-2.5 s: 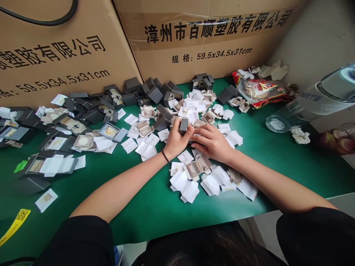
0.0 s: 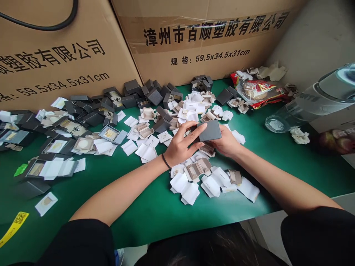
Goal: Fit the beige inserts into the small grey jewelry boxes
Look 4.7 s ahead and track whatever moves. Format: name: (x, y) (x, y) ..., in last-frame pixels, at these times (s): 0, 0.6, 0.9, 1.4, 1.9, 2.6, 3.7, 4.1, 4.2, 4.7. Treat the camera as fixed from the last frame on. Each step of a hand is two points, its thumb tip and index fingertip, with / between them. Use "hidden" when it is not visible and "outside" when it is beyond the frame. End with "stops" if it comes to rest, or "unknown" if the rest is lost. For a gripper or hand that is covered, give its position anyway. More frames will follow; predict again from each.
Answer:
small grey jewelry box: (209, 132) (207, 131) (206, 133) (192, 120) (186, 115) (142, 95) (145, 98) (148, 99) (148, 99) hidden
small grey jewelry box: (163, 118) (163, 118) (163, 118) (163, 118) (163, 118) (163, 118) (163, 118) (163, 118) (167, 114) (173, 109)
left hand: (202, 145)/(207, 125) (199, 143)/(206, 125) (199, 144)/(209, 129) (193, 132)/(189, 116) (186, 125)/(185, 109) (151, 103)/(140, 91) (150, 104)/(139, 91) (170, 117)/(171, 107) (170, 119)/(171, 111) (172, 109)/(167, 96)
right hand: (202, 136)/(202, 132) (204, 128)/(206, 127) (200, 138)/(202, 127) (208, 129)/(207, 112) (203, 131)/(201, 119) unknown

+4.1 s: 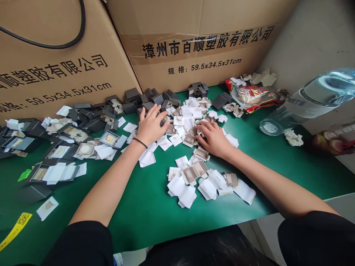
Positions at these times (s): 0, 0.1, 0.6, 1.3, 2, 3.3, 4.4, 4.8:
small grey jewelry box: (163, 120) (163, 120) (164, 117) (182, 136) (183, 135) (181, 132) (164, 127) (166, 127)
left hand: (168, 122)/(168, 113) (168, 124)/(169, 117) (169, 115)/(164, 103) (185, 132)/(185, 122) (190, 138)/(187, 127) (181, 130)/(182, 124) (160, 120)/(172, 118) (161, 119)/(173, 117)
right hand: (198, 136)/(195, 128) (198, 136)/(195, 128) (203, 131)/(198, 125) (205, 126)/(200, 126) (209, 122)/(203, 125) (211, 131)/(212, 122) (196, 146)/(192, 145) (194, 160)/(190, 160)

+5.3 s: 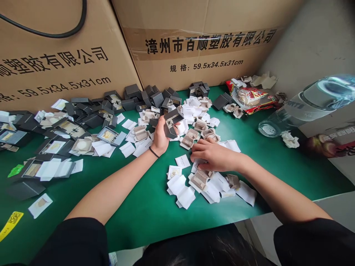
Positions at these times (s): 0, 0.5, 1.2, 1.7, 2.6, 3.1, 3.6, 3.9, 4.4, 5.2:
small grey jewelry box: (172, 123) (171, 123) (183, 130) (189, 133) (191, 132) (191, 132) (191, 132) (191, 133) (199, 126) (194, 131)
white and beige folded insert: hidden (198, 146) (197, 137) (204, 133) (199, 141) (196, 141) (194, 141) (196, 142) (203, 134) (196, 137)
unfolded beige insert: (200, 178) (187, 156) (196, 156) stops
left hand: (163, 117)/(174, 115) (161, 117)/(173, 115) (176, 125)/(184, 119) (189, 135)/(190, 120) (188, 131)/(190, 118) (189, 132)/(191, 122) (186, 134)/(189, 121) (188, 134)/(191, 121) (196, 124)/(200, 115) (188, 132)/(190, 123)
right hand: (199, 166)/(196, 163) (193, 149)/(199, 149) (199, 134)/(199, 135) (209, 128)/(207, 126) (199, 135)/(198, 137) (200, 132)/(200, 133) (195, 144)/(196, 140) (196, 143)/(194, 138) (203, 131)/(203, 133) (203, 134)/(201, 135)

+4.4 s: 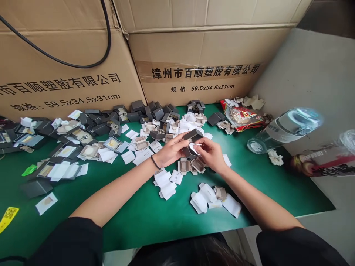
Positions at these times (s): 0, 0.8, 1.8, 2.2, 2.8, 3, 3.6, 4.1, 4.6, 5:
small grey jewelry box: (191, 142) (188, 145) (189, 151) (188, 148) (188, 148) (188, 148) (187, 147) (187, 148) (184, 146) (167, 130)
white and beige folded insert: (195, 149) (189, 151) (188, 151) (186, 148) (186, 149) (186, 149) hidden hidden hidden (168, 136)
left hand: (188, 141)/(192, 133) (182, 146)/(184, 138) (189, 157)/(191, 145) (188, 154)/(188, 145) (188, 155)/(188, 141) (188, 155)/(188, 141) (186, 152)/(187, 140) (182, 149)/(186, 140) (180, 147)/(182, 140) (164, 137)/(175, 131)
right hand: (194, 146)/(195, 148) (195, 149)/(193, 149) (193, 151)/(190, 147) (194, 151)/(190, 149) (189, 150)/(187, 147) (189, 151)/(187, 149) (190, 150)/(185, 148) (187, 150)/(186, 149) (185, 148)/(184, 148) (186, 151)/(181, 149)

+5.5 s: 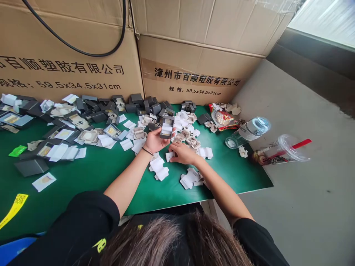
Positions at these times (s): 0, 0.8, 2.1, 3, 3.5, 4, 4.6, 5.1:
small grey jewelry box: (166, 128) (170, 131) (171, 134) (171, 134) (170, 135) (171, 135) (167, 134) (167, 136)
white and beige folded insert: (170, 157) (170, 146) (171, 133) (174, 132) (176, 131) (175, 134) (172, 134) (171, 135)
left hand: (162, 129)/(172, 126) (166, 130)/(174, 129) (169, 131)/(171, 130) (173, 134)/(172, 130) (173, 134)/(172, 130) (171, 132)/(173, 129) (169, 137)/(170, 131) (168, 137)/(168, 131)
right hand: (170, 161)/(170, 155) (172, 147)/(171, 147) (177, 131)/(175, 131) (176, 132)/(173, 131) (181, 131)/(180, 131) (182, 130)/(182, 129) (182, 131)/(182, 131) (176, 133)/(174, 130)

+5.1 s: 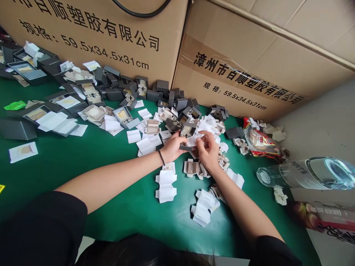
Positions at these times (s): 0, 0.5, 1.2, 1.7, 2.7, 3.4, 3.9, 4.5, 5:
white and beige folded insert: (192, 140) (190, 139) (195, 140) (193, 140) (193, 140) (192, 140) (191, 139) (189, 134) (189, 134)
left hand: (188, 142)/(189, 134) (187, 140)/(189, 131) (189, 131)/(190, 133) (189, 132)/(190, 133) (190, 135)/(192, 132) (191, 138)/(194, 133) (192, 144)/(195, 135) (188, 133)/(187, 133) (188, 134)/(187, 134)
right hand: (200, 140)/(197, 135) (197, 141)/(191, 133) (200, 140)/(196, 142) (199, 140)/(196, 141) (202, 139)/(199, 138) (202, 140)/(195, 139) (198, 141)/(195, 137) (190, 144)/(187, 140) (187, 147)/(185, 142)

